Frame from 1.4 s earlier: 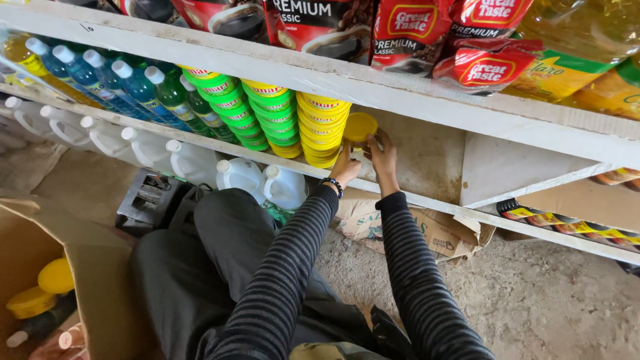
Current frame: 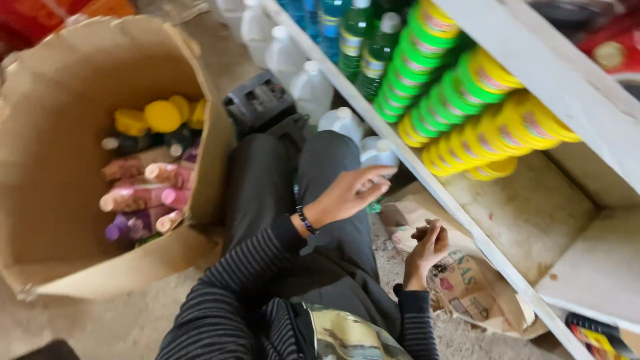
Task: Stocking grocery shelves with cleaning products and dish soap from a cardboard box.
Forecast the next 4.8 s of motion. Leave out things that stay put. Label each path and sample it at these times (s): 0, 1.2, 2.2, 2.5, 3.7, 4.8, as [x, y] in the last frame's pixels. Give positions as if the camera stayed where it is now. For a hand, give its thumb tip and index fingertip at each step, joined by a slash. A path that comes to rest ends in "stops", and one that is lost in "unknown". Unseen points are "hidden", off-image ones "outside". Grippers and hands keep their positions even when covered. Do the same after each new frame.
left hand: [385, 193]/[394, 173] [176, 210]/[165, 203] [165, 167]/[169, 164] [159, 168]/[163, 165] [152, 195]/[156, 194] [171, 162]/[169, 162]
right hand: [439, 221]/[430, 222] [130, 192]/[127, 171] [171, 184]/[168, 169] [148, 155]/[143, 144] [194, 144]/[193, 140] [184, 145]/[182, 132]

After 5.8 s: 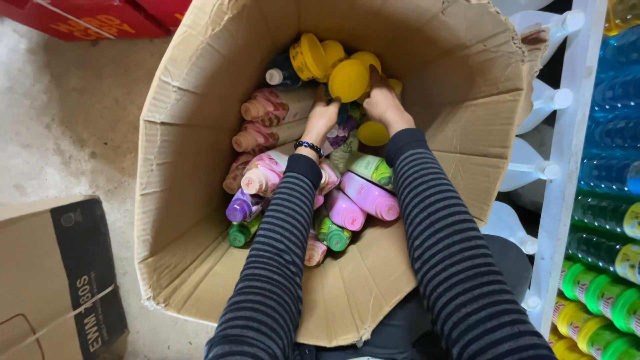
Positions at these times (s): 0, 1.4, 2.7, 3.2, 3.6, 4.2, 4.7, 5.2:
yellow Smart dish paste tub: [349, 81] [408, 177] outside outside outside outside outside outside
left hand: [338, 97]/[323, 81] [373, 135]/[373, 142] [497, 357]/[480, 292] outside/[500, 317] outside/[487, 311] outside/[489, 320] outside outside
right hand: [372, 99]/[372, 70] [406, 122]/[405, 104] outside/[554, 326] outside/[543, 320] outside/[534, 323] outside/[530, 330] outside outside

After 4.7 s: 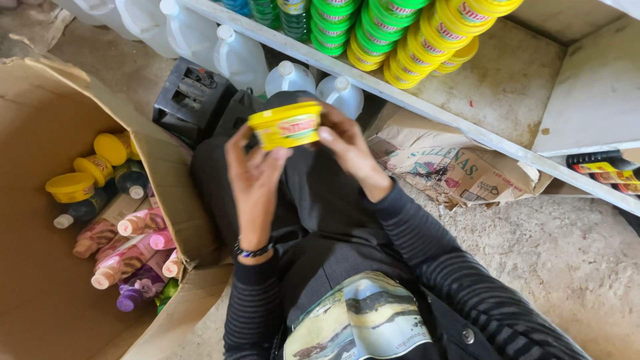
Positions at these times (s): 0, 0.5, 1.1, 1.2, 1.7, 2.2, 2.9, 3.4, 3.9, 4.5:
yellow Smart dish paste tub: [286, 126] [399, 118] [423, 105] [421, 99] [412, 80] [404, 72] [407, 71] [409, 69] [406, 71] [406, 73]
left hand: [282, 150]/[253, 125] [386, 128]/[373, 107] [409, 113]/[410, 96] [409, 111]/[408, 93] [405, 102]/[399, 87] [404, 114]/[392, 75] [407, 113]/[394, 79] [408, 108]/[394, 74] [404, 114]/[392, 80] [401, 116]/[391, 84]
right hand: [319, 133]/[302, 104] [417, 132]/[407, 122] [423, 118]/[433, 101] [418, 114]/[430, 95] [408, 93]/[424, 75] [416, 79]/[414, 80] [419, 77]/[421, 73] [420, 77]/[423, 71] [417, 80]/[430, 65] [418, 81]/[426, 65]

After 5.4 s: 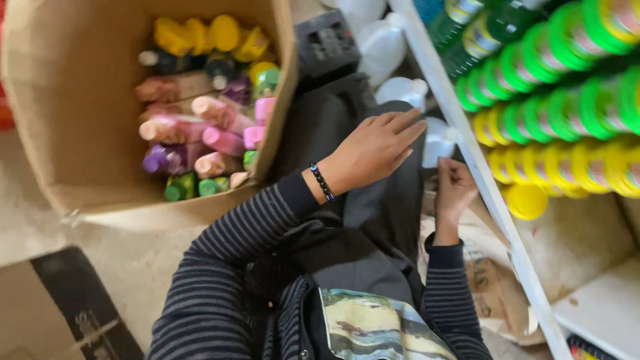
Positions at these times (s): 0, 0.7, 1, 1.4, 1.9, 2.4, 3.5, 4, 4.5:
yellow Smart dish paste tub: [172, 36] [172, 36] [172, 36] [172, 36] [172, 36] [172, 36] [182, 41] [148, 17] [267, 10]
left hand: [408, 153]/[422, 125] [234, 91]/[222, 64] [213, 87]/[203, 72] [185, 90]/[178, 82] [137, 52]/[131, 54] [156, 27]/[144, 14] [169, 37]/[160, 30] [117, 24]/[136, 28] outside
right hand: [438, 161]/[440, 159] [289, 71]/[285, 65] [244, 23]/[238, 17] [188, 28]/[184, 13] [200, 47]/[197, 44] [195, 37]/[195, 25] [204, 39]/[204, 38] outside [308, 10]/[300, 18]

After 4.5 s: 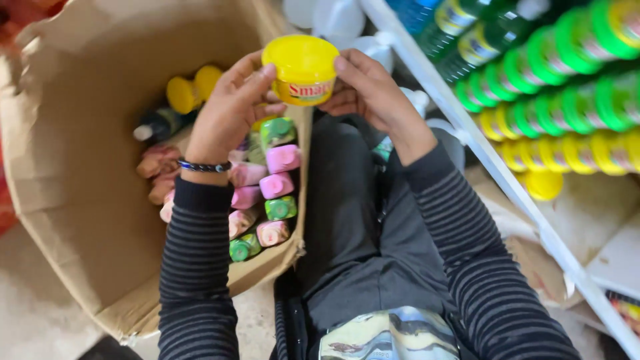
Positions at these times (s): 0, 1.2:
yellow Smart dish paste tub: [300, 70] [500, 188]
left hand: [268, 69]/[274, 56] [499, 189]/[500, 174]
right hand: [340, 63]/[327, 68] [543, 208]/[527, 201]

